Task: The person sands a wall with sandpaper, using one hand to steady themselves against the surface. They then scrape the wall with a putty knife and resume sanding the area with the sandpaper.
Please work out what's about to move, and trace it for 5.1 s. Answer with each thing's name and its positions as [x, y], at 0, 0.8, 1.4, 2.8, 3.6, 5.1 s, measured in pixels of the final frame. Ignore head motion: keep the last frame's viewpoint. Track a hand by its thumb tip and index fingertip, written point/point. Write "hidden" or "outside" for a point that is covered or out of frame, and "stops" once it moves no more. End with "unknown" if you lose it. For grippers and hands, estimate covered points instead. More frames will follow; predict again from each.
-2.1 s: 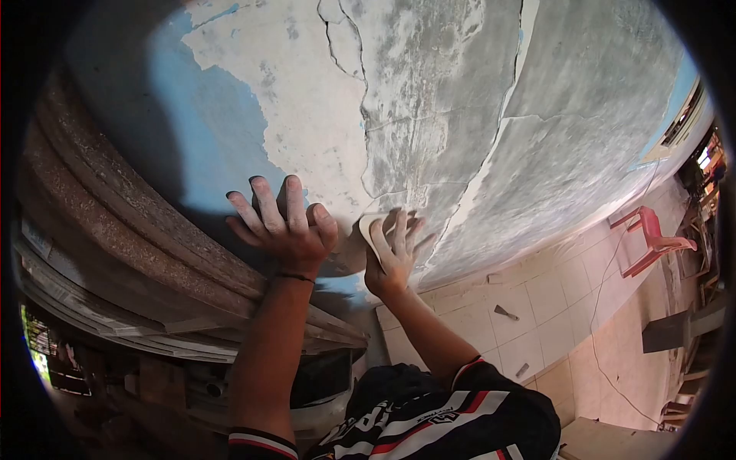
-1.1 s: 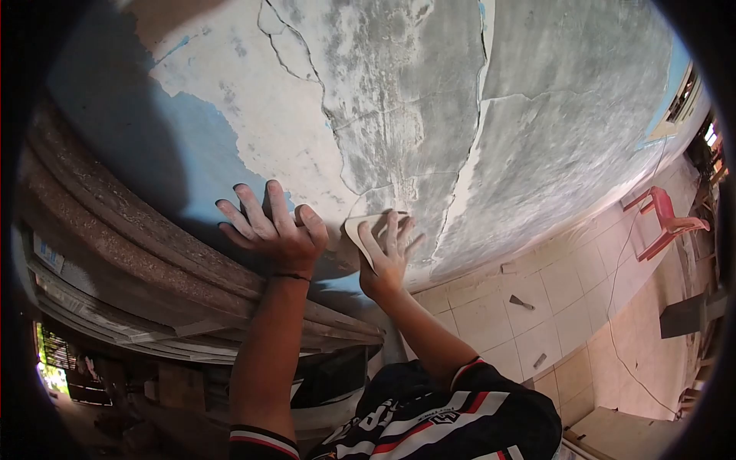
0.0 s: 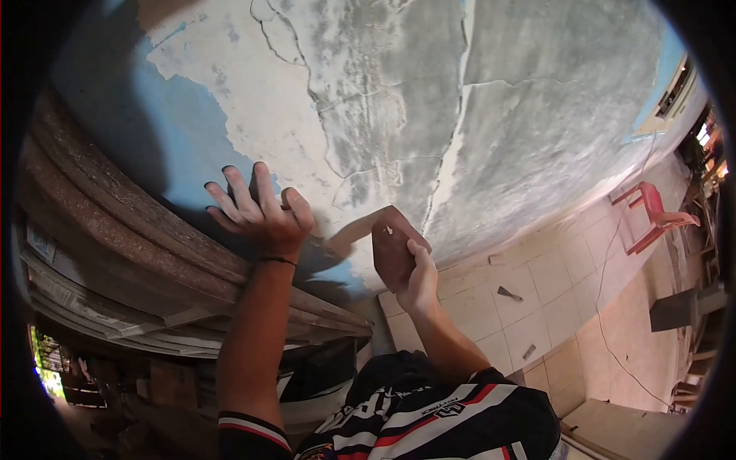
folded brown sandpaper: [394, 246] [438, 176] [452, 167] [355, 175] [361, 197] [362, 197]
right hand: [411, 243]/[400, 232] [429, 189]/[440, 179] [452, 172]/[473, 176] [316, 196]/[330, 166] [337, 216]/[336, 196] [334, 217]/[335, 194]

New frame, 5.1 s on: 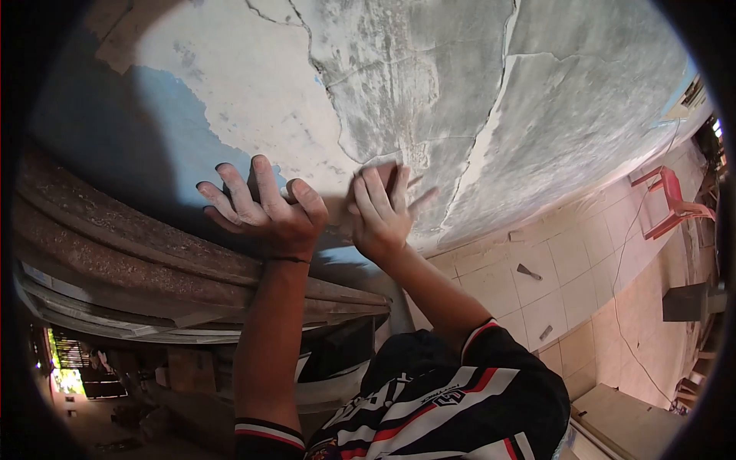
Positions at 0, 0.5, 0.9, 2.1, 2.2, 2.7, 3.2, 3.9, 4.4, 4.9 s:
folded brown sandpaper: [383, 182] [380, 157] [386, 170] [384, 165] [386, 187] [397, 184] [383, 186] [385, 188] [378, 162] [382, 190]
right hand: [350, 205]/[351, 179] [352, 190]/[351, 163] [355, 194]/[353, 171] [358, 193]/[355, 165] [363, 213]/[360, 189] [370, 194]/[452, 173] [366, 182]/[390, 173] [371, 185]/[414, 178] [359, 166]/[412, 160] [371, 185]/[411, 185]

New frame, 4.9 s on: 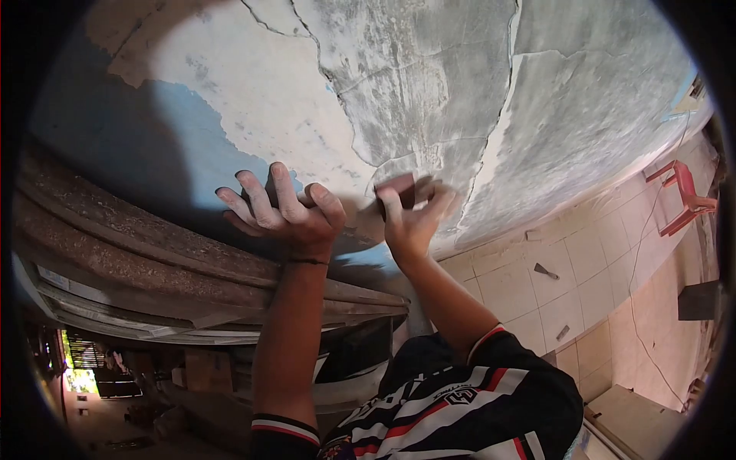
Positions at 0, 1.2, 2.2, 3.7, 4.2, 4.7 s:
folded brown sandpaper: [397, 192] [397, 190] [390, 166] [390, 170] [395, 178] [418, 178]
right hand: [386, 187]/[426, 187] [382, 188]/[419, 191] [365, 173]/[412, 178] [366, 174]/[419, 175] [371, 187]/[419, 180] [395, 180]/[441, 178]

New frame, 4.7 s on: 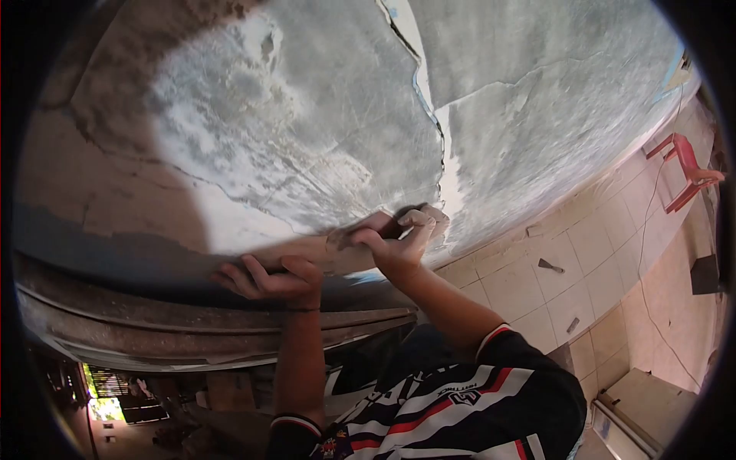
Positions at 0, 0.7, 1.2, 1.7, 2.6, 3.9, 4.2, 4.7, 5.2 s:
folded brown sandpaper: [377, 227] [374, 223] [377, 222] [384, 238] [387, 225] [354, 201] [386, 229] [364, 210] [390, 246]
right hand: [357, 231]/[399, 224] [349, 233]/[402, 226] [353, 232]/[403, 226] [361, 239]/[406, 234] [376, 223]/[413, 224] [327, 220]/[391, 203] [358, 240]/[407, 230] [343, 223]/[397, 210] [380, 238]/[407, 234]

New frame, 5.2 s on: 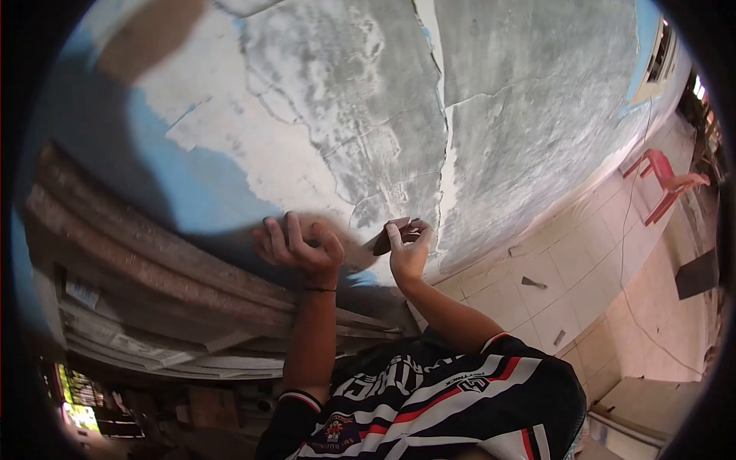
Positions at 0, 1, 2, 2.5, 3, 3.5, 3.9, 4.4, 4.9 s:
folded brown sandpaper: [396, 235] [399, 286] [375, 247] [372, 238] [377, 231] [377, 222] [375, 228] [377, 213] [374, 225]
left hand: [312, 230]/[286, 218] [388, 285]/[390, 277] [378, 260]/[381, 243] [375, 244]/[375, 233] [384, 236]/[375, 227] [379, 229]/[378, 220] [372, 239]/[376, 223] [379, 226]/[374, 216] [379, 231]/[364, 223]
right hand: [388, 226]/[409, 225] [425, 284]/[426, 280] [310, 11]/outside [327, 21]/outside [361, 11]/outside [367, 43]/outside [358, 129]/[321, 108] [356, 133]/[326, 103] [357, 132]/[321, 108]

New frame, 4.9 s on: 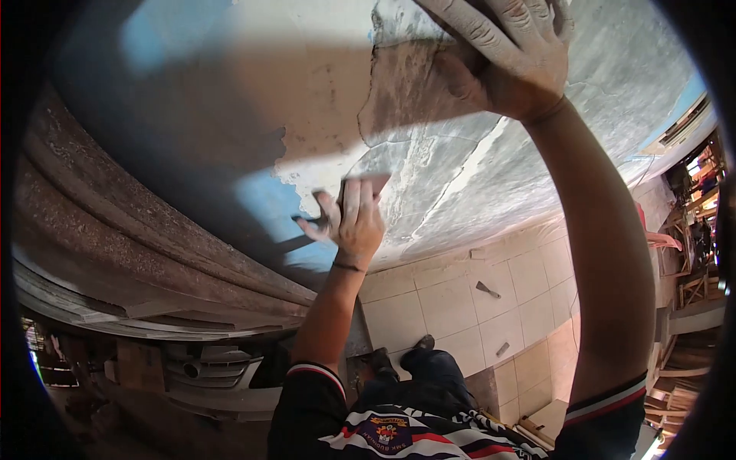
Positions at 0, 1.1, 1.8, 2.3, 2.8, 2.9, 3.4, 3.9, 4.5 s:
folded brown sandpaper: [367, 187] [367, 169] [367, 204] [375, 185] [383, 169] [379, 188] [377, 204] [369, 200] [381, 177]
left hand: [370, 196]/[357, 181] [367, 177]/[355, 157] [365, 211]/[364, 198] [374, 193]/[366, 174] [379, 185]/[376, 165] [377, 198]/[373, 179] [373, 215]/[371, 198] [362, 208]/[364, 191] [387, 191]/[375, 173]
right hand: [448, 35]/outside [449, 33]/outside [457, 31]/outside [448, 32]/outside [456, 28]/outside [455, 26]/outside [452, 26]/outside [452, 24]/outside [461, 26]/outside

